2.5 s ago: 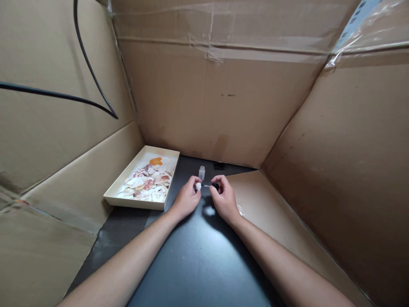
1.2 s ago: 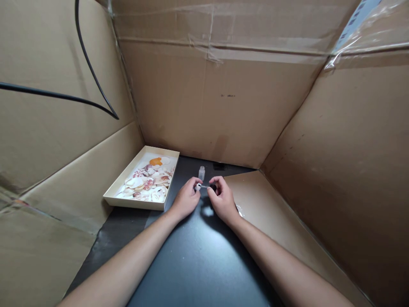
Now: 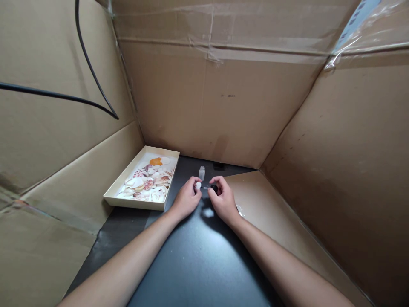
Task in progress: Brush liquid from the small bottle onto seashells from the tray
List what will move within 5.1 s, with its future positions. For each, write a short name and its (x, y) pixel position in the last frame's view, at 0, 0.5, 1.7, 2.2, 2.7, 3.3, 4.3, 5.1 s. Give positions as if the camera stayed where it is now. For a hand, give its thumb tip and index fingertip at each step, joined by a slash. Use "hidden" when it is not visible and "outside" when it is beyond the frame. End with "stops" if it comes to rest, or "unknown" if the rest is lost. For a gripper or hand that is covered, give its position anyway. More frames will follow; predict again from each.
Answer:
black bottle cap with brush: (213, 188) (210, 188) (213, 187) (212, 187) (217, 181) (220, 176) stops
small clear bottle: (201, 173) (201, 173) (201, 173) (201, 173) (201, 173) (202, 179) hidden (208, 179)
right hand: (210, 189)/(210, 185) (208, 189)/(210, 185) (211, 188)/(212, 184) (210, 188)/(211, 185) (215, 181)/(217, 179) (220, 178)/(219, 173) stops

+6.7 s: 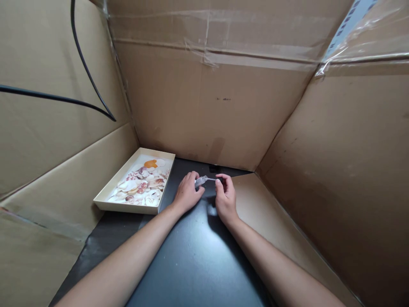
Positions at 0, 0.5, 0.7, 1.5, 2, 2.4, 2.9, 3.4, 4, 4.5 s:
black bottle cap with brush: (218, 180) (217, 180) (217, 181) (212, 184) (213, 185) (211, 185) (211, 185) (208, 187) (209, 190) (210, 190)
left hand: (199, 186)/(200, 182) (195, 183)/(196, 179) (194, 182)/(194, 178) (193, 191)/(193, 187) stops
right hand: (218, 179)/(216, 177) (217, 180)/(216, 177) (217, 180)/(215, 177) (212, 182)/(210, 180) (210, 185)/(209, 182) (209, 185)/(208, 182) (208, 187)/(207, 183) (206, 188)/(207, 183) (207, 187)/(208, 187) (208, 187)/(208, 188)

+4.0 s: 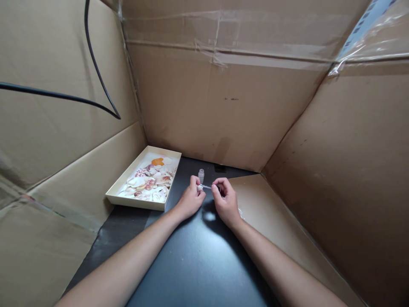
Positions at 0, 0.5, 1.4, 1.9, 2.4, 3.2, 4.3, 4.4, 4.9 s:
left hand: (202, 191)/(200, 186) (203, 192)/(200, 186) (203, 192)/(202, 183) (202, 191)/(201, 185) (203, 191)/(202, 186) (204, 190)/(206, 188) (208, 193)/(204, 196) (208, 193)/(203, 198) (209, 194)/(201, 198)

